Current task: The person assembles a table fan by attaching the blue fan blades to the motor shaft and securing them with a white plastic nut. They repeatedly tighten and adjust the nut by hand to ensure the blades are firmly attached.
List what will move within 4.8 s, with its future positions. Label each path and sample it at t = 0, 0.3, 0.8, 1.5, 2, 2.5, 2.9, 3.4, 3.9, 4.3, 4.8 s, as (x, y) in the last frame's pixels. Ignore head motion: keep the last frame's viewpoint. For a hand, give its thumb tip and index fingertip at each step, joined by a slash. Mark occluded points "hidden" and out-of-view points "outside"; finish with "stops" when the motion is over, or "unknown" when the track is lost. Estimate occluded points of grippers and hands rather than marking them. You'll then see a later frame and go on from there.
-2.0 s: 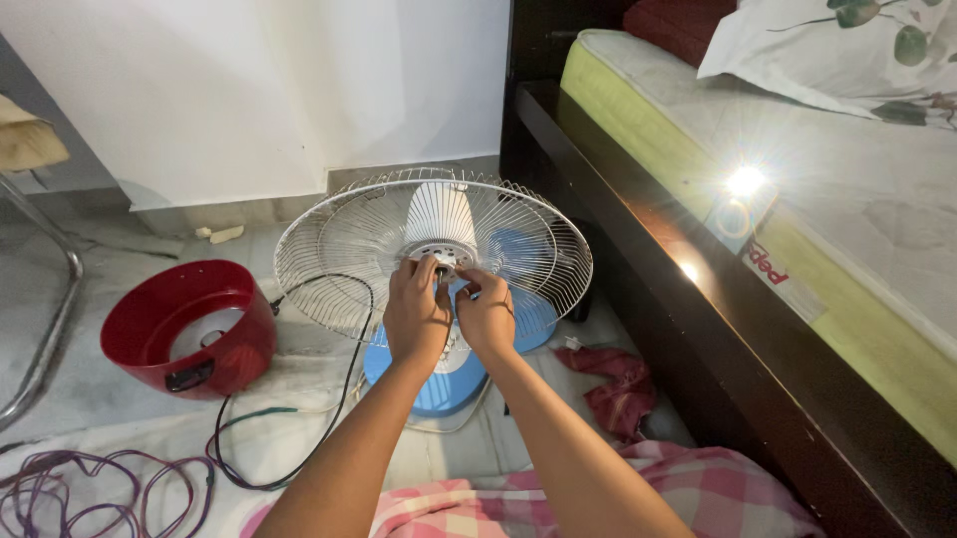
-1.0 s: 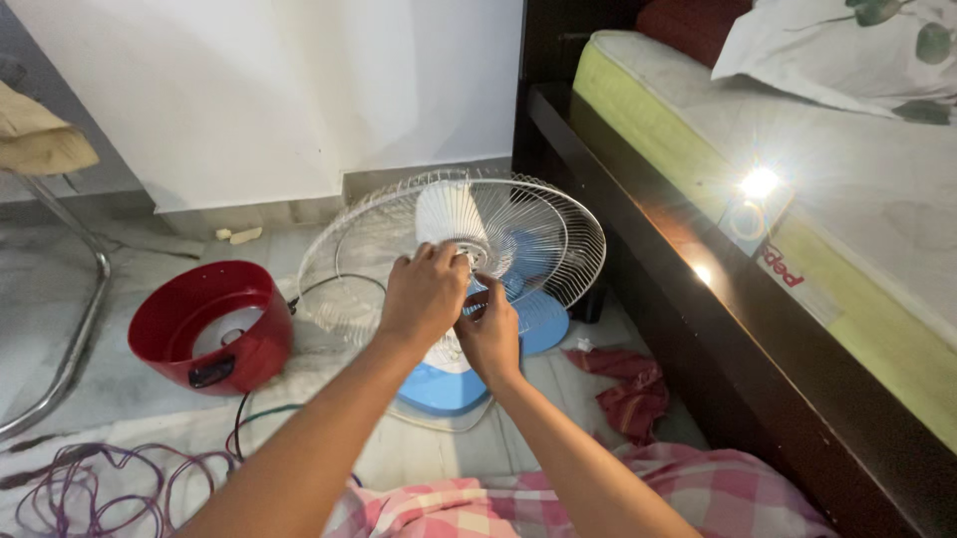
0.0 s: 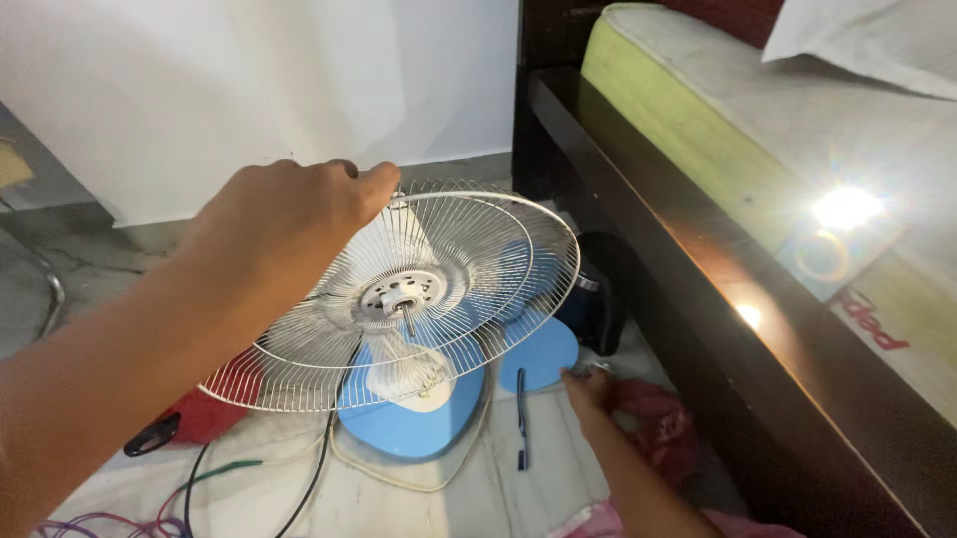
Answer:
table fan with white wire guard: (401, 302) (434, 288) (401, 325) (374, 375) stops
blue fan blades: (520, 311) (532, 299) (563, 369) hidden hidden outside (371, 431) (370, 438) (345, 431) (365, 409) (392, 385)
left hand: (305, 227)/(352, 193) (342, 225)/(379, 191) (371, 251)/(394, 214) outside/(521, 456) (492, 508)/(488, 424) (404, 439)/(390, 397) (423, 386)/(407, 362) (413, 380)/(411, 355) (411, 378)/(409, 353) (425, 374)/(403, 341) (411, 358)/(391, 334)
right hand: (558, 369)/(571, 378) (557, 330)/(565, 335) (590, 334)/(606, 337) (796, 530)/(832, 524) outside (490, 433)/(549, 350) (435, 387)/(453, 341) (455, 370)/(453, 344) (453, 368)/(453, 342) (446, 361)/(457, 328) (431, 340)/(447, 330)

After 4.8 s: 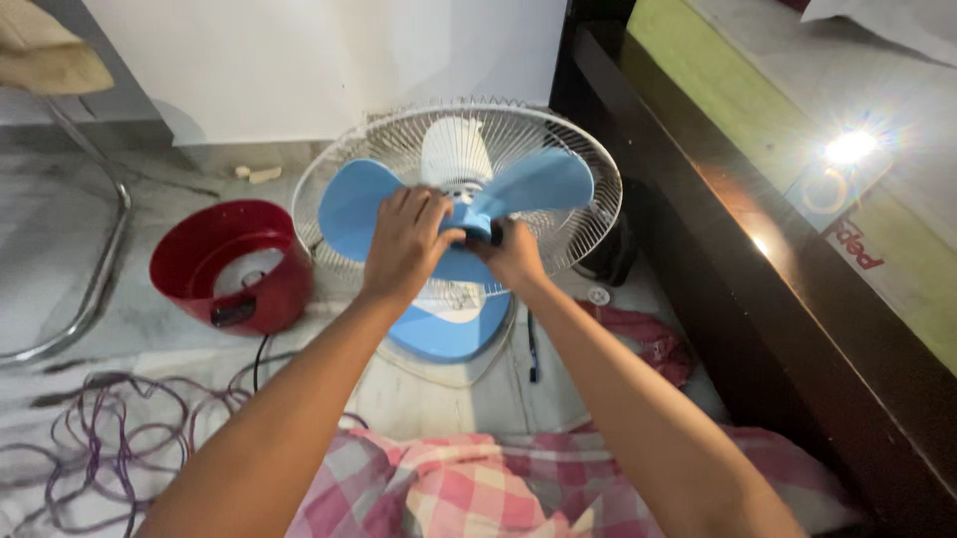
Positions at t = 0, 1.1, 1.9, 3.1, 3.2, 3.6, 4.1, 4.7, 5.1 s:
table fan with white wire guard: (456, 214) (467, 198) (473, 187) (458, 185) (458, 187) (454, 189) stops
white plastic nut: (598, 296) (598, 296) hidden (485, 239) (481, 238) (474, 229) stops
left hand: (459, 239)/(445, 215) (456, 224)/(448, 226) (450, 225)/(457, 220) (445, 217)/(467, 199) (449, 215)/(468, 197) (447, 221)/(466, 198) (450, 217)/(458, 208) (449, 238)/(451, 206) (463, 228)/(451, 210)
right hand: (467, 242)/(481, 236) (580, 314)/(587, 297) (562, 266)/(573, 261) (474, 254)/(493, 225) (471, 248)/(493, 227) (461, 239)/(482, 231) (463, 239)/(481, 233) (482, 227)/(466, 249) (485, 236)/(462, 252)

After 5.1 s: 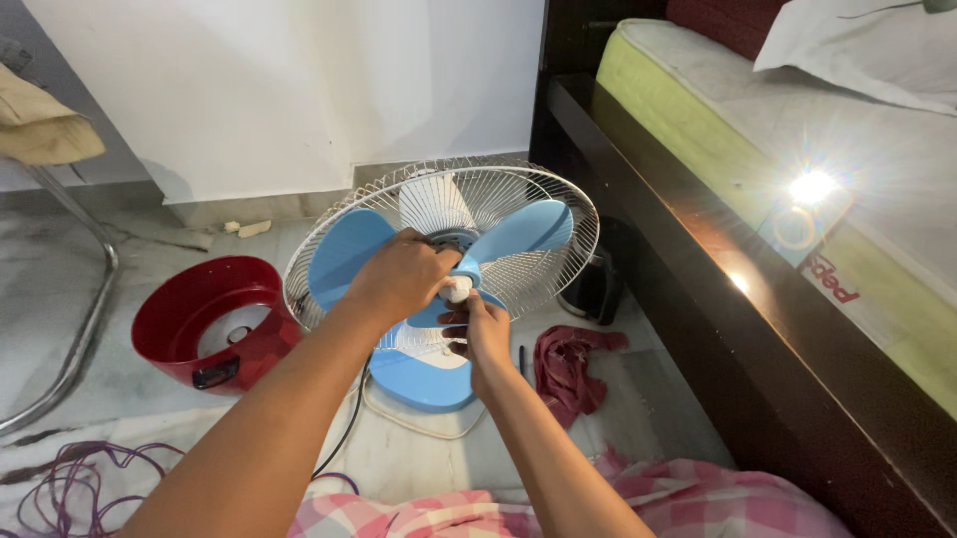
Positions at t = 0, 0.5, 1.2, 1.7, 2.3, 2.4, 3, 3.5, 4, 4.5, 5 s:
right hand: (474, 291)/(452, 307) (455, 294)/(465, 298) (472, 298)/(440, 313) (448, 302)/(458, 305) (473, 293)/(449, 313) (459, 298)/(467, 300) (474, 293)/(448, 313) (463, 289)/(451, 310) (457, 315)/(456, 292) (450, 303)/(466, 300) (446, 318)/(458, 301)

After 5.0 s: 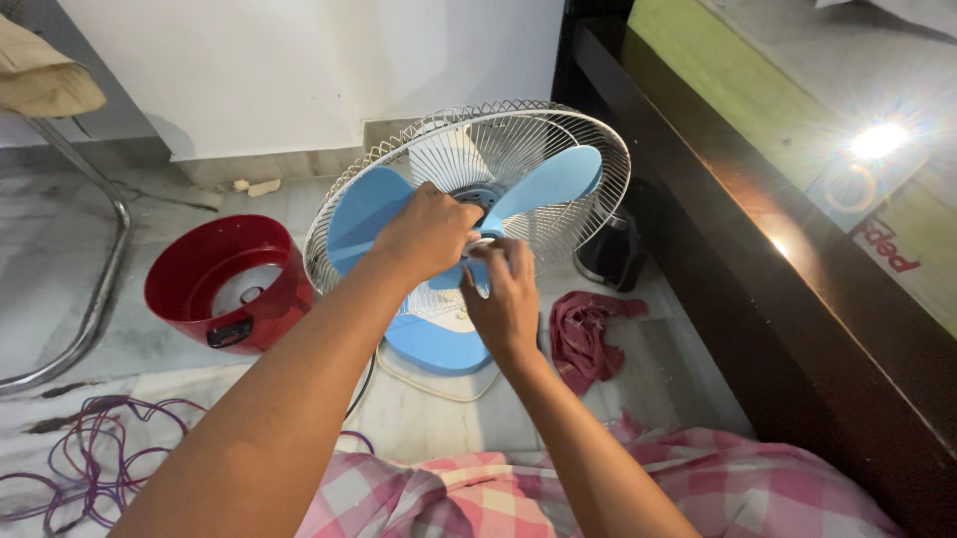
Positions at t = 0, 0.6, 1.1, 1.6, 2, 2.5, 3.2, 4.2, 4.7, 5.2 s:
left hand: (478, 237)/(464, 229) (477, 237)/(465, 227) (478, 236)/(463, 227) (475, 233)/(462, 226) (480, 235)/(462, 230) (480, 234)/(465, 227) (480, 239)/(462, 231) (480, 234)/(462, 230) (477, 233)/(461, 229) (458, 240)/(468, 227)
right hand: (469, 272)/(482, 254) (481, 271)/(473, 254) (474, 266)/(483, 250) (491, 246)/(489, 262) (500, 247)/(464, 273) (505, 240)/(471, 273) (478, 254)/(487, 254) (485, 260)/(474, 271) (476, 256)/(489, 257) (477, 251)/(484, 259)

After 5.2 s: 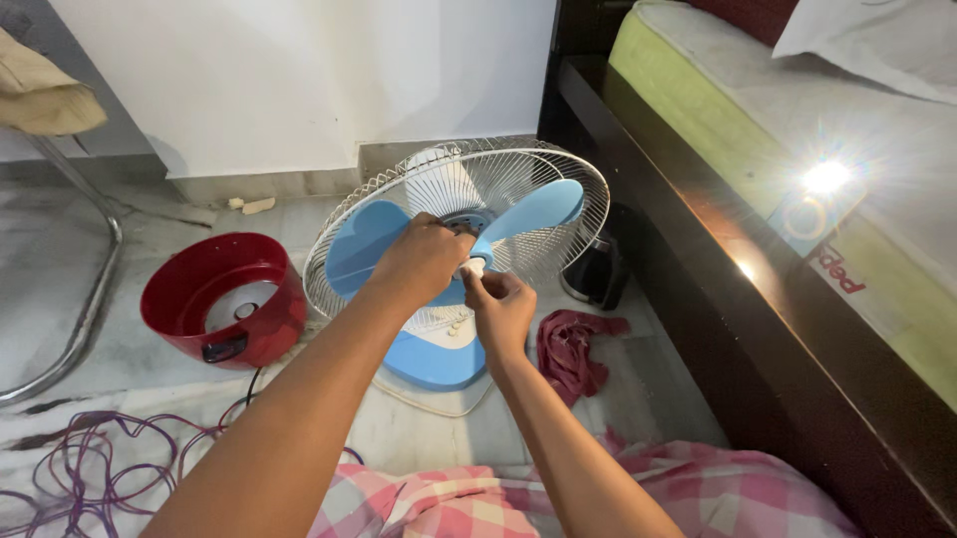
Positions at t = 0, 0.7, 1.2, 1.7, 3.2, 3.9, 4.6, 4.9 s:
blue fan blades: (477, 254) (456, 255) (456, 255) (456, 255) (448, 261) (452, 257) stops
white plastic nut: (474, 267) (462, 269) stops
left hand: (449, 262)/(458, 250) (458, 269)/(470, 287) (463, 256)/(461, 278) (463, 270)/(441, 269) (468, 277)/(458, 275) (468, 282)/(448, 276) (466, 276)/(444, 273) (466, 281)/(453, 268)
right hand: (467, 272)/(473, 280) (473, 273)/(472, 284) (485, 195)/(511, 135) (447, 151)/(477, 138) (439, 168)/(495, 157) (442, 168)/(499, 162) stops

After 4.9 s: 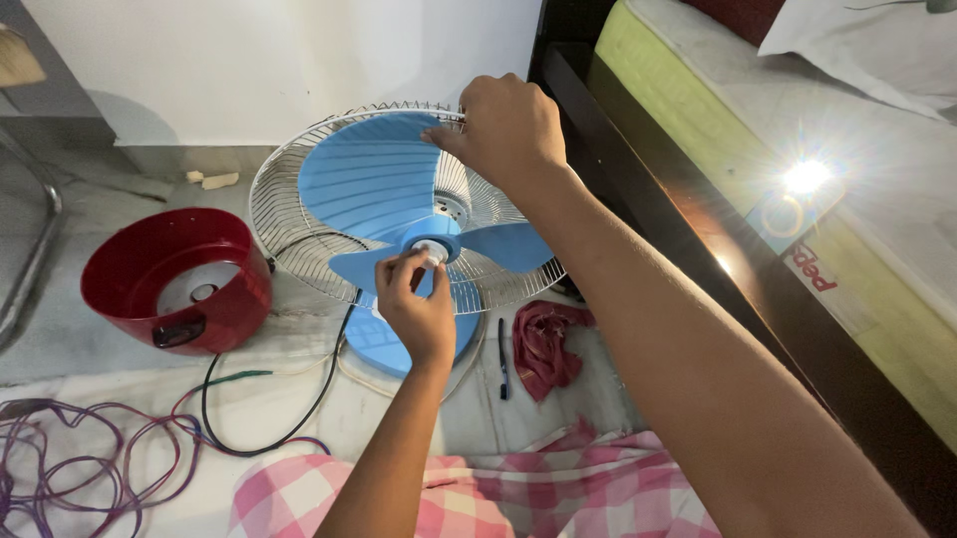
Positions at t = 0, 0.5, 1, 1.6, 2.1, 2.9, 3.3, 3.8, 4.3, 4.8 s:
left hand: (441, 266)/(429, 252) (452, 269)/(460, 256) (431, 261)/(418, 260) (410, 258)/(436, 266) (413, 256)/(440, 272) (442, 266)/(415, 268) (447, 267)/(427, 254) (450, 286)/(460, 268) (437, 269)/(428, 265) (435, 274)/(422, 263)

